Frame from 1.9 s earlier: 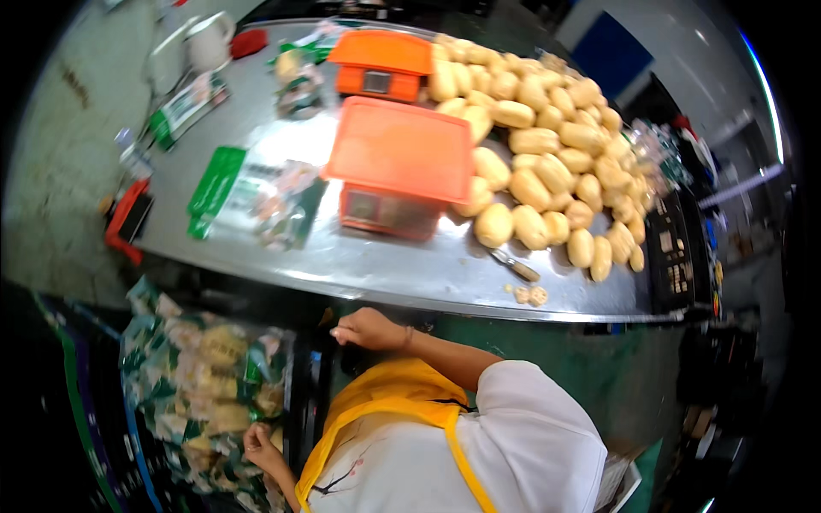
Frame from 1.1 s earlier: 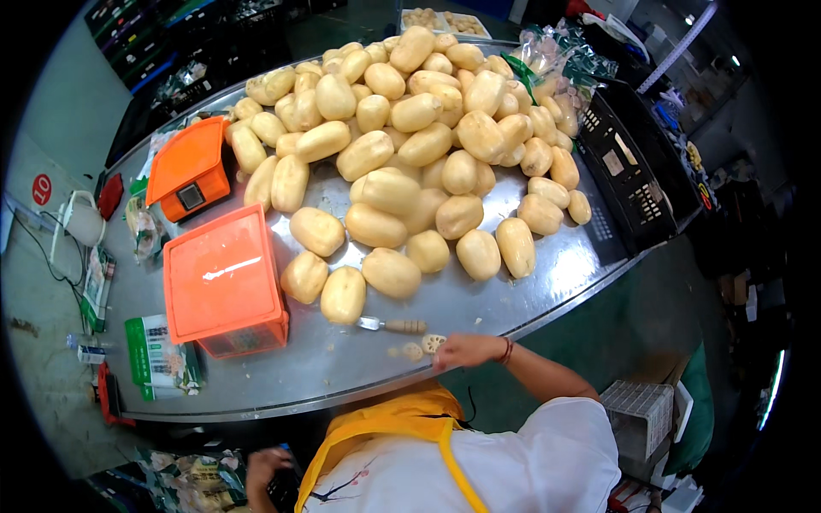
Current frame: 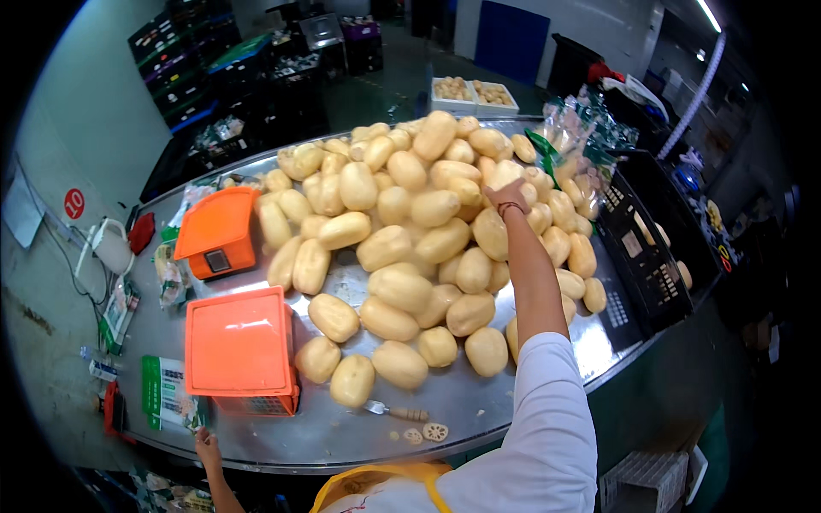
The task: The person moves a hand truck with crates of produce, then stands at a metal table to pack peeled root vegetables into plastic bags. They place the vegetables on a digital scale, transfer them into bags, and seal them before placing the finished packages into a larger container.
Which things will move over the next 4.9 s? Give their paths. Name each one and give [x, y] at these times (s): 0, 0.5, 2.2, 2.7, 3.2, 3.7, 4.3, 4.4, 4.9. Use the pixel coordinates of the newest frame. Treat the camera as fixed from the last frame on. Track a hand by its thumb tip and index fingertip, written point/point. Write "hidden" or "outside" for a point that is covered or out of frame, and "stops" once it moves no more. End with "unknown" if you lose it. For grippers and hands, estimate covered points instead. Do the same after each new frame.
long peeled lotus root: [505, 178] [490, 174] [237, 384] [216, 336] [218, 344] stops
left hand: [211, 438]/[202, 429] [213, 447]/[205, 440] [223, 400]/[213, 374] [198, 403]/[190, 398] [214, 404]/[198, 395] [218, 403]/[204, 396] [203, 404]/[198, 402] [203, 404]/[197, 404] [191, 405]/[195, 405]
right hand: [485, 190]/[525, 180] [481, 184]/[511, 169] [241, 398]/[245, 345] [218, 346]/[230, 300] [257, 339]/[279, 308] [273, 361]/[283, 334] [350, 401]/[354, 390] [372, 400]/[375, 390] [431, 391]/[431, 385]

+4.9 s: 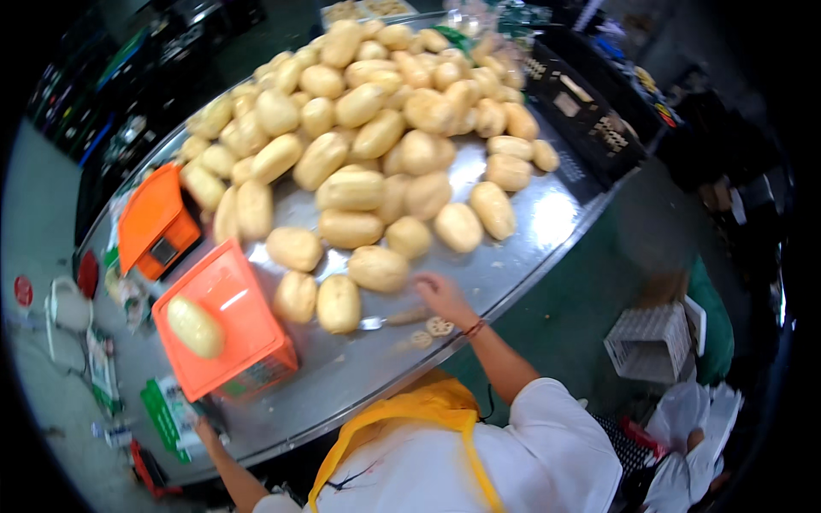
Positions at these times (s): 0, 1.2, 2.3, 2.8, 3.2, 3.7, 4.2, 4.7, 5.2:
short peeled lotus root: hidden hidden [488, 139] [501, 157] [441, 217] [403, 280] [376, 278] [343, 266] [330, 261]
left hand: [203, 412]/[206, 409] [211, 415]/[207, 416] [212, 402]/[207, 398] [217, 411]/[211, 413] [212, 397]/[201, 389] [368, 308]/[364, 302] [364, 355]/[358, 355] [293, 408]/[291, 411] [222, 408]/[202, 407]
right hand: [422, 286]/[420, 280] [498, 172]/[502, 160] [481, 148]/[495, 125] [506, 162]/[507, 148] [454, 241]/[454, 192] [420, 291]/[406, 246] [397, 254]/[371, 286] [344, 277]/[357, 245] [244, 332]/[238, 293]

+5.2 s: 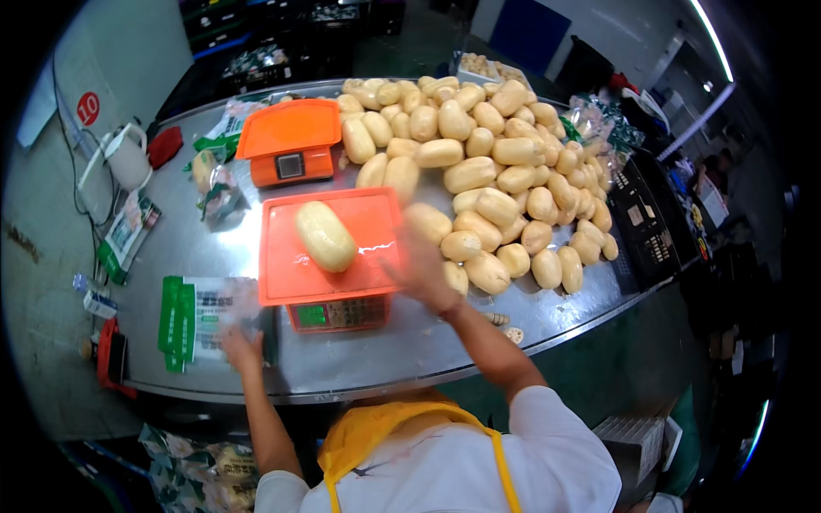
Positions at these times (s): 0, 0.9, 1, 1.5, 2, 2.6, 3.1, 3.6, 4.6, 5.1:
long peeled lotus root: [326, 236] [325, 275] [313, 322] [291, 357] [282, 345] [284, 368] [240, 352] [205, 331] [203, 329] [198, 322]
clear plastic bag with green printing: [216, 318] [205, 316] [207, 318] [220, 321] [206, 325] [220, 316] [184, 325] [172, 322] [189, 322] [193, 322]
left hand: [257, 339]/[233, 327] [265, 339]/[258, 338] [264, 343]/[256, 344] [257, 355]/[257, 353] [254, 362]/[252, 357] [254, 358]/[251, 357] [241, 369]/[237, 369] [241, 360]/[236, 363] [238, 355]/[238, 354] [214, 334]/[204, 319]
right hand: [381, 262]/[395, 227] [351, 293]/[346, 271] [345, 332]/[333, 311] [305, 360]/[303, 352] [305, 329]/[287, 348] [290, 367]/[289, 361] [257, 362]/[253, 355] [242, 360]/[236, 348] [222, 333]/[222, 335] [221, 329]/[222, 332]

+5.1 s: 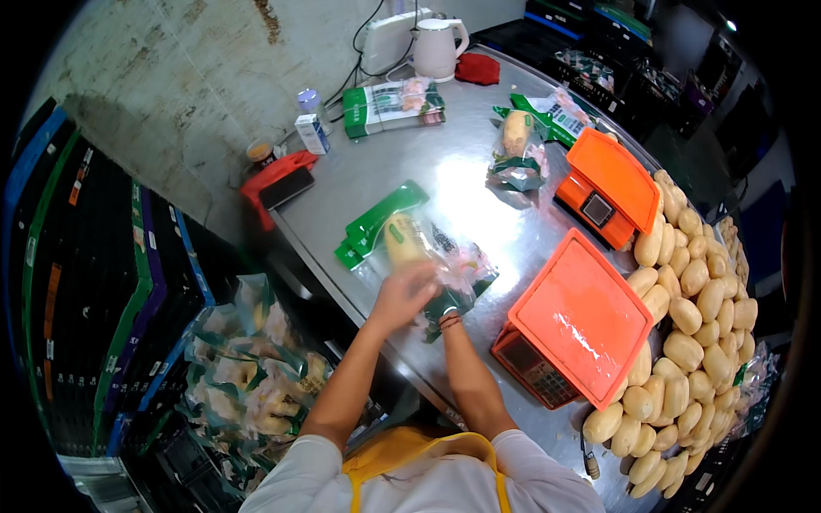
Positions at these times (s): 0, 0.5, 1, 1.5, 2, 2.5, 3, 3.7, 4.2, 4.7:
long peeled lotus root: [405, 245] [402, 247] [414, 265] [393, 248] [389, 248] [389, 238] [379, 234] [381, 233] [398, 251] [398, 251]
short peeled lotus root: [638, 401] [638, 401] [638, 401] [638, 401] [638, 401] [638, 401] [638, 401] [638, 399] [563, 437] [454, 327]
left hand: [433, 287]/[436, 266] [431, 251]/[442, 250] [437, 241]/[439, 239] [448, 236]/[446, 235] [440, 233]/[438, 235] [436, 229]/[434, 230] [429, 228]/[427, 230] [424, 226]/[426, 216] [440, 321]/[421, 292] [434, 313]/[433, 300]
right hand: [422, 272]/[417, 272] [434, 263]/[428, 264] [440, 257]/[434, 259] [443, 256]/[436, 258] [436, 258]/[429, 261] [426, 277]/[421, 281] [419, 285]/[419, 289] [627, 411]/[651, 390] [562, 452]/[580, 423] [459, 327]/[453, 324]

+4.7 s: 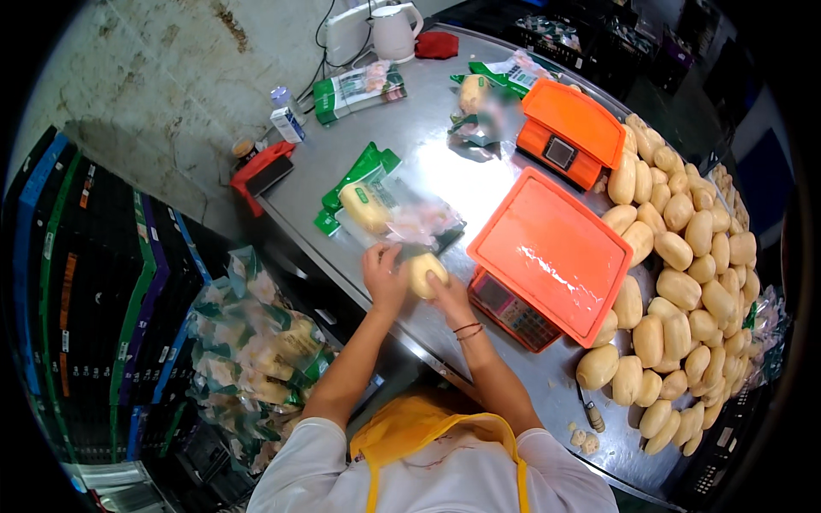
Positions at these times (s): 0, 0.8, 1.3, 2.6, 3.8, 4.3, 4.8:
short peeled lotus root: [427, 276] [405, 225] [400, 221] [396, 208] [402, 212] stops
left hand: [403, 261]/[399, 248] [407, 253]/[404, 241] [366, 189]/[361, 172] [427, 225]/[428, 222] [435, 223]/[430, 207] [360, 180]/[355, 179] [357, 184]/[354, 179]
right hand: [430, 274]/[428, 275] [414, 249]/[408, 240] [420, 236]/[410, 230] [409, 234]/[412, 214] [413, 237]/[415, 220] [411, 235]/[407, 223] [410, 229]/[406, 219]

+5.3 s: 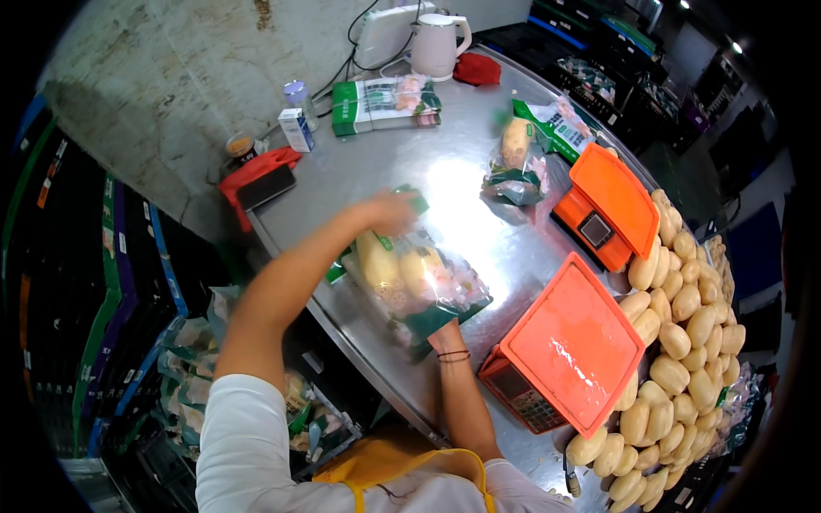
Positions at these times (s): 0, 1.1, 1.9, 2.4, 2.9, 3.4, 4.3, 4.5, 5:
long peeled lotus root: [380, 263] [382, 238] [389, 245] [404, 246] [395, 251] [381, 258] [375, 279] stops
short peeled lotus root: [422, 269] [418, 255] [426, 259] [439, 264] [432, 269] [421, 274] [420, 282] stops
clear plastic bag with green printing: [414, 269] [409, 255] [415, 258] [427, 269] [421, 269] [413, 272] [409, 284] stops
left hand: [400, 237]/[407, 233] [432, 306]/[452, 288] [461, 310]/[464, 297] [411, 205]/[382, 182] [408, 217]/[402, 205] [384, 219]/[379, 217] [366, 236]/[358, 231] [375, 241]/[368, 239] [381, 247]/[369, 239]
right hand: [430, 294]/[427, 280] [431, 285]/[429, 269] [435, 286]/[428, 273] [432, 285]/[423, 272] [415, 277]/[411, 267] [401, 287]/[408, 272] [411, 304]/[391, 299] [426, 299]/[404, 292] [406, 305]/[401, 297]

